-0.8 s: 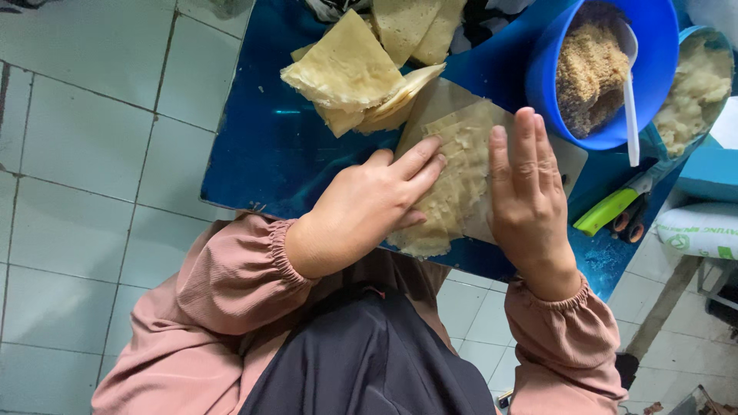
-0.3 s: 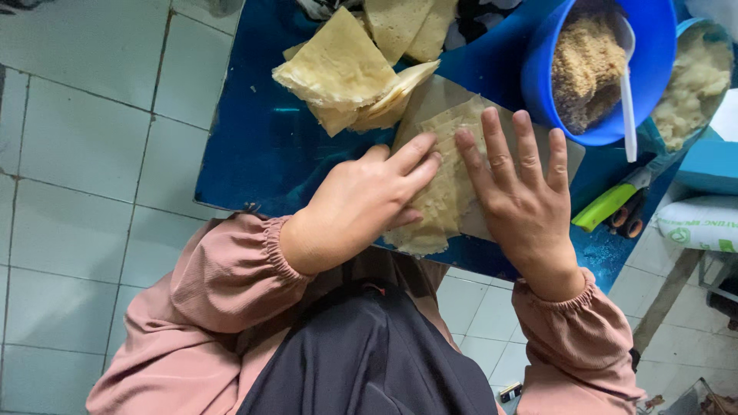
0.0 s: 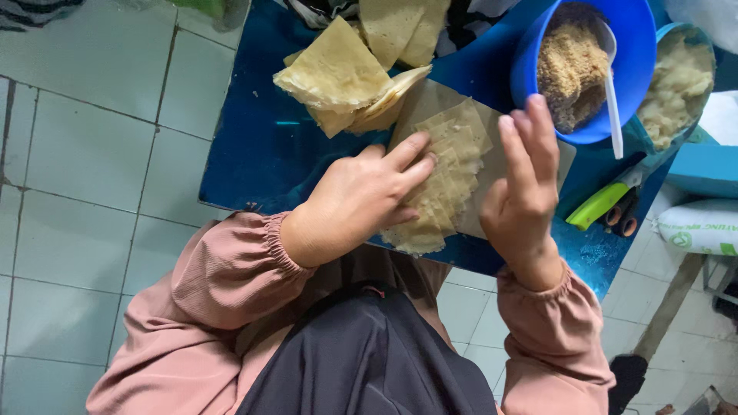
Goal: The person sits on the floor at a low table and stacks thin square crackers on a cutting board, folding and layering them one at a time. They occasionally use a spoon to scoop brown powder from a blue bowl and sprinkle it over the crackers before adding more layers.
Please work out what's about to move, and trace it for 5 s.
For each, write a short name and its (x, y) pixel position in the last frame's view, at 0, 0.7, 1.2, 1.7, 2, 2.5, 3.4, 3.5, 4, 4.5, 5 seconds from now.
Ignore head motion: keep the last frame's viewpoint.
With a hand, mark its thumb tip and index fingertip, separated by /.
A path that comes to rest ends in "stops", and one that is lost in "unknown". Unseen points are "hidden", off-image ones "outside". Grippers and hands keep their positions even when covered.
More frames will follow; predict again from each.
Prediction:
white plastic spoon: (610, 88) (610, 88) (610, 88) (610, 88) (610, 88) (610, 88) (610, 88) (610, 88) (618, 77) (616, 131) (588, 165)
single thin pastry wrapper: hidden hidden hidden (415, 238) (406, 232) (436, 248) (502, 221) (537, 199) (481, 196) stops
left hand: (409, 219)/(431, 160) (411, 220)/(431, 159) (406, 213)/(427, 156) (405, 211)/(426, 156) (403, 194)/(424, 153) (398, 189)/(423, 151) (496, 219)/(499, 208) (512, 211)/(518, 198) (457, 195)/(452, 192) (448, 198)/(447, 188) (448, 204)/(465, 171)
right hand: (513, 164)/(499, 116) (505, 166)/(498, 114) (454, 233)/(426, 198) (460, 232)/(480, 214) (424, 236)/(462, 203) (459, 255)/(497, 214) (550, 184)/(597, 166) (570, 160)/(604, 147) (618, 85)/(618, 68) (657, 127)/(624, 125) (655, 182)/(623, 173)

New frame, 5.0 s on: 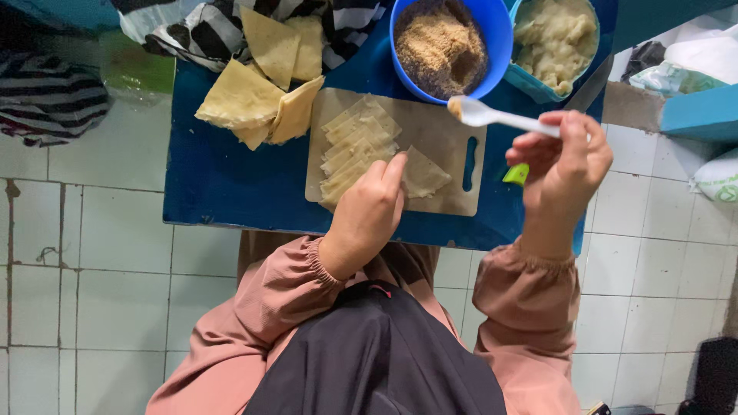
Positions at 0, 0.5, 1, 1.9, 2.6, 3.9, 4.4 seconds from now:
white plastic spoon: (510, 120) (451, 198) (495, 131) (466, 51) stops
left hand: (397, 188)/(402, 154) (397, 190)/(402, 156) (412, 188)/(415, 159) (402, 189)/(408, 174) (403, 205)/(407, 192) (406, 194)/(404, 189) (413, 203)/(415, 186)
right hand: (576, 118)/(549, 119) (488, 220)/(481, 210) (508, 178)/(514, 167) (443, 179)/(450, 164) (447, 207)/(433, 186) (426, 197)/(432, 189) (421, 202)/(427, 194)

